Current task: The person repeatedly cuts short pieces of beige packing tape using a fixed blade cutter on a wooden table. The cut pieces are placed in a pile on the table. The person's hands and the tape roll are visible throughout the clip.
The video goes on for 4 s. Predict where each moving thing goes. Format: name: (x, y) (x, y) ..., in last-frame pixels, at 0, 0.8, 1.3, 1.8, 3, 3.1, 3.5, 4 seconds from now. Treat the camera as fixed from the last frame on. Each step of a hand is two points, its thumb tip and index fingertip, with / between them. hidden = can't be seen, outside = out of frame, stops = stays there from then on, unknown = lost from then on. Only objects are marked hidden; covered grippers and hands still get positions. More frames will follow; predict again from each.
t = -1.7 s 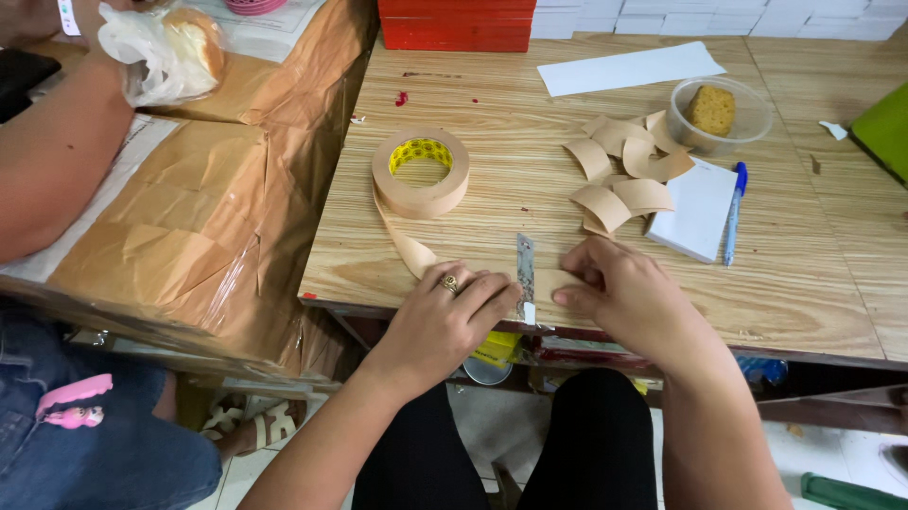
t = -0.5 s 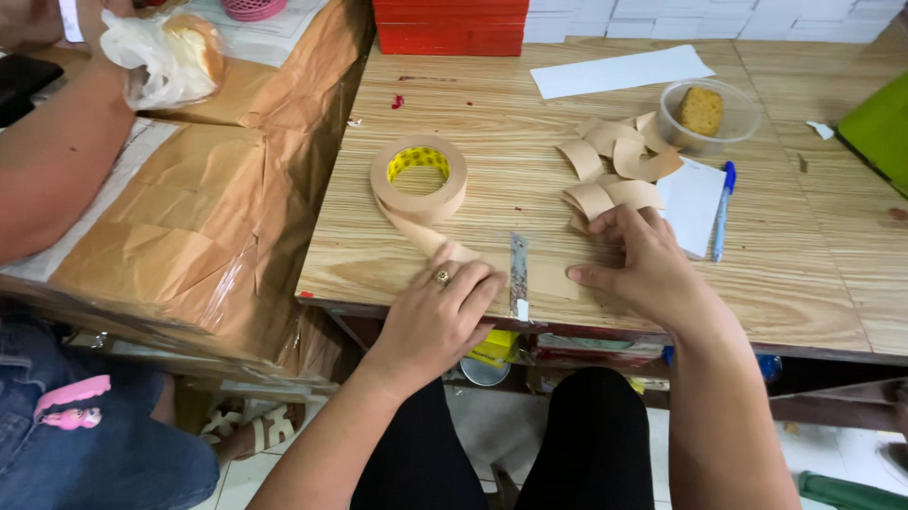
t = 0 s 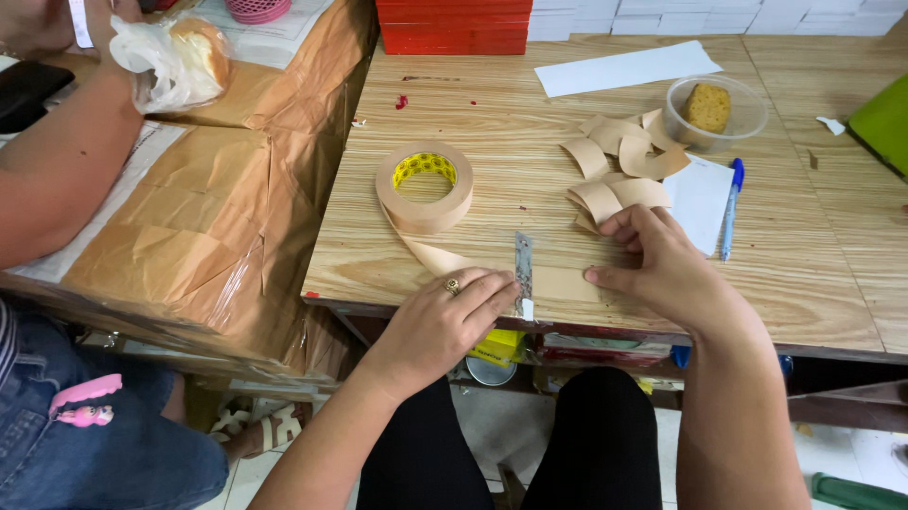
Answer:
beige tape roll: (424, 184) (424, 184) (424, 184) (424, 184) (424, 184) (424, 184) (424, 205) (423, 208)
left hand: (490, 319)/(513, 289) (489, 303)/(518, 287) (495, 309)/(517, 288) (497, 307)/(520, 286) (473, 269)/(452, 219) (432, 239)/(407, 235) (400, 251)/(368, 216) (527, 324)/(515, 274)
right hand: (591, 280)/(604, 232) (601, 260)/(612, 233) (588, 281)/(597, 262) (571, 291)/(579, 268) (576, 270)/(605, 230) (580, 269)/(608, 231) (586, 265)/(622, 229) (590, 281)/(614, 240)

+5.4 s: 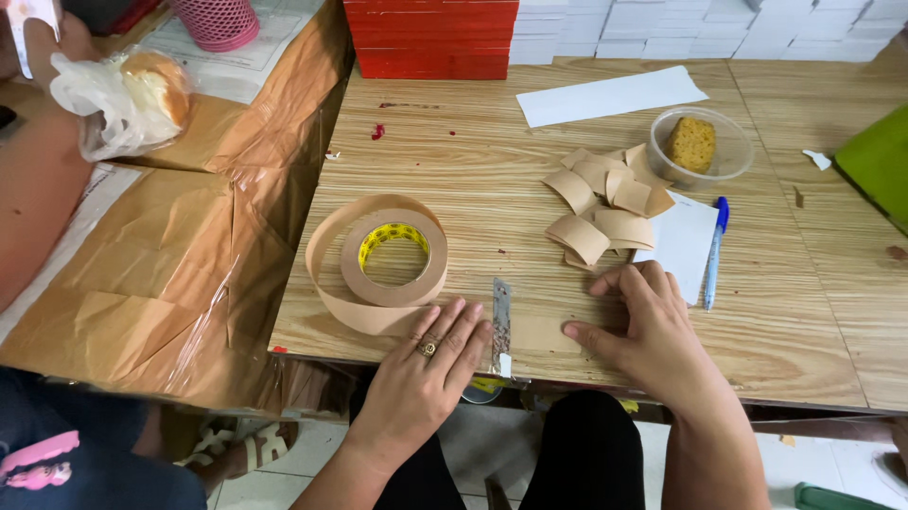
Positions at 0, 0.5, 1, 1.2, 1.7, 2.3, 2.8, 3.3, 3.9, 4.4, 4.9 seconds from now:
cut beige tape piece: hidden hidden hidden hidden (538, 324) (621, 234) (621, 234) (621, 234) (621, 234) hidden hidden
cut beige tape piece: hidden hidden hidden hidden hidden hidden hidden hidden (527, 322) (553, 264) (560, 254)
left hand: (463, 350)/(488, 322) (467, 350)/(493, 325) (475, 365)/(493, 329) (474, 364)/(494, 328) (478, 356)/(487, 330) (476, 365)/(483, 322) (475, 362)/(490, 326) (477, 359)/(490, 327) (477, 359)/(488, 328) (476, 356)/(490, 327) (484, 359)/(495, 327)
right hand: (570, 333)/(594, 297) (569, 330)/(594, 296) (602, 308)/(604, 296) (555, 341)/(570, 312) (542, 343)/(530, 301) (562, 316)/(570, 271) (562, 317)/(572, 273) (562, 316)/(573, 281) (544, 324)/(554, 313) (566, 259)/(583, 243) (547, 317)/(565, 257)

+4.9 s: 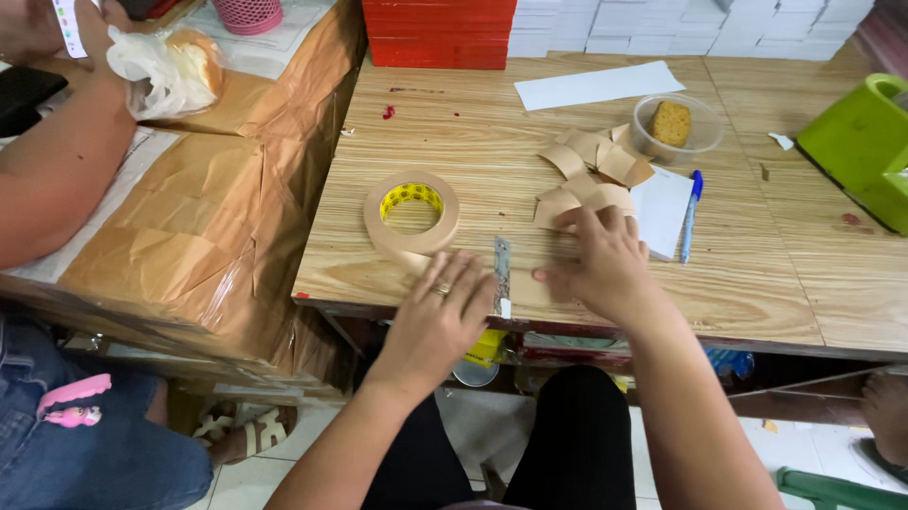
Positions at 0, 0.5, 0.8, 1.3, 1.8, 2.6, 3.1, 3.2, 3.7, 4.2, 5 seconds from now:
cut beige tape piece: hidden hidden hidden (528, 286) (556, 226) (561, 221) (561, 221) (561, 221) (561, 221) (561, 221) hidden
cut beige tape piece: hidden hidden hidden hidden hidden hidden hidden hidden hidden (525, 284) (530, 241)
right hand: (543, 276)/(560, 223) (562, 275)/(574, 226) (564, 276)/(575, 228) (546, 295)/(551, 275) (563, 233)/(588, 175) (559, 279)/(574, 231) (563, 278)/(578, 231) (565, 279)/(578, 229) (562, 276)/(579, 230) (545, 296)/(548, 271) (548, 248)/(541, 223)

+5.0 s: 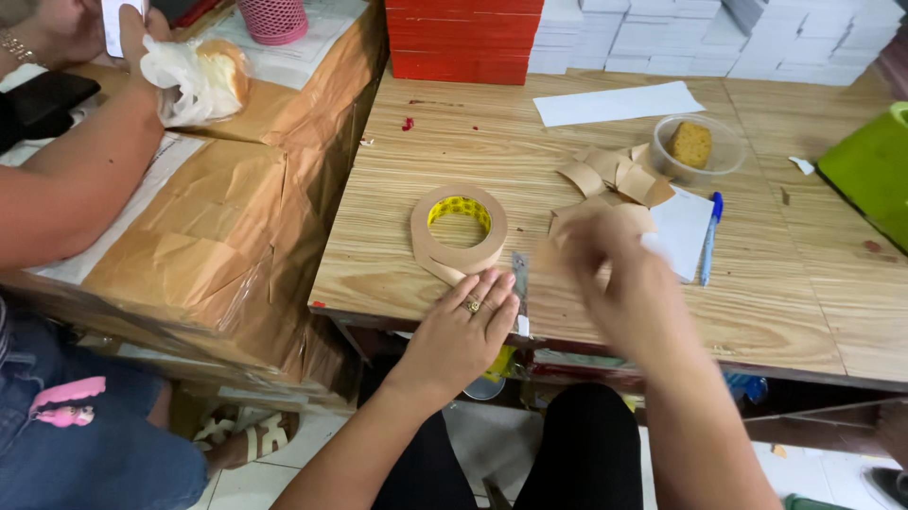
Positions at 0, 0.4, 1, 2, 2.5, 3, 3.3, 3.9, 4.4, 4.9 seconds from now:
beige tape roll: (458, 227) (458, 227) (401, 224) (429, 202) stops
cut beige tape piece: (556, 258) (568, 233) stops
cut beige tape piece: hidden hidden hidden hidden hidden hidden hidden (541, 296) (550, 303) (587, 217)
left hand: (502, 320)/(514, 299) (528, 364)/(549, 309) (454, 247)/(441, 205) (507, 299)/(491, 274) (505, 335)/(503, 302) (499, 321)/(514, 297) (497, 317)/(516, 297) (500, 317)/(514, 299) (492, 308)/(510, 297) (495, 337)/(510, 295)
right hand: (571, 264)/(565, 239) (539, 291)/(552, 256) (549, 295)/(566, 263) (563, 290)/(573, 259) (582, 302)/(591, 268) (586, 301)/(592, 270) (586, 301)/(594, 270) (562, 314)/(565, 278) (570, 328)/(546, 316) (556, 290)/(576, 260)

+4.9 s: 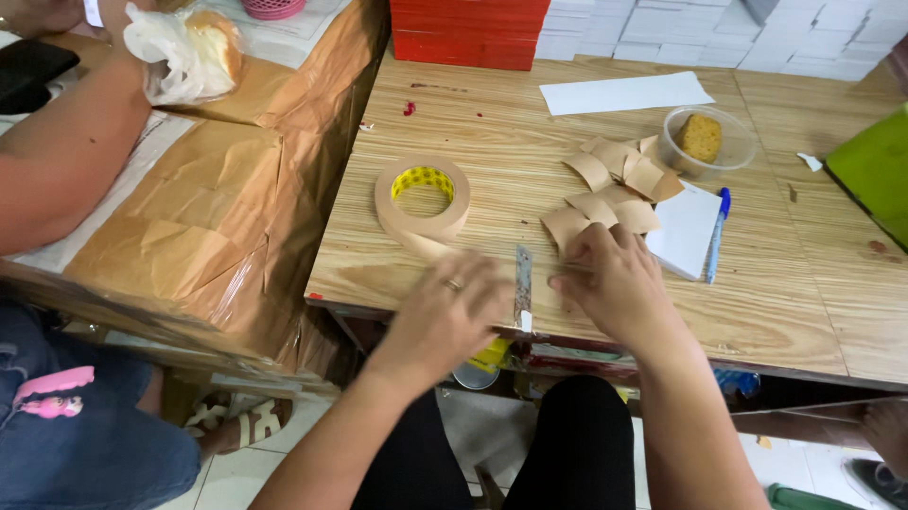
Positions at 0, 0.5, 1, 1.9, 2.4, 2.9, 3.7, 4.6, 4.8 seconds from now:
cut beige tape piece: hidden hidden hidden (554, 312) (606, 198) stops
left hand: (497, 332)/(514, 291) (491, 317)/(506, 290) (492, 314)/(513, 292) (492, 311)/(511, 291) (524, 321)/(550, 286) (496, 320)/(509, 285) stops
right hand: (560, 285)/(581, 256) (586, 291)/(601, 260) (587, 290)/(604, 262) (524, 339)/(524, 352) (558, 293)/(585, 259) (585, 296)/(597, 260) (587, 296)/(598, 260) (584, 296)/(601, 262) (579, 293)/(586, 274)

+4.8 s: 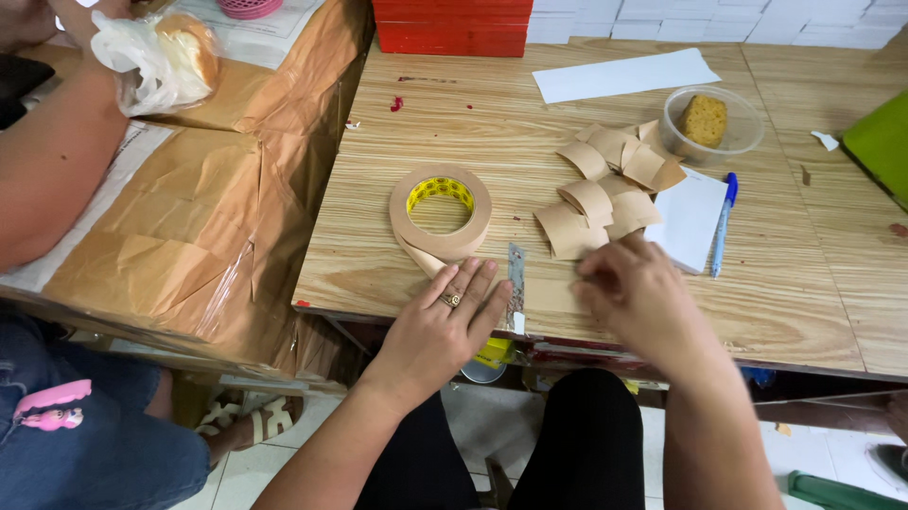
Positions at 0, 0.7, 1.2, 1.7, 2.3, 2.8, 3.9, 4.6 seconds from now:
beige tape roll: (440, 208) (440, 208) (440, 208) (440, 208) (393, 230) (379, 198) (403, 204) (403, 204)
cut beige tape piece: hidden (581, 230) (577, 203) stops
left hand: (490, 318)/(506, 287) (492, 309)/(508, 284) (545, 349)/(532, 287) (343, 261)/(354, 221) (446, 288)/(438, 278) (443, 271)/(439, 188) (456, 268)/(472, 264) (420, 262)/(409, 228)
right hand: (575, 291)/(582, 271) (587, 228)/(581, 220) (560, 291)/(592, 261) (568, 292)/(596, 266) (534, 321)/(527, 291) (564, 315)/(554, 296) (566, 309)/(554, 296) (518, 285)/(522, 264)

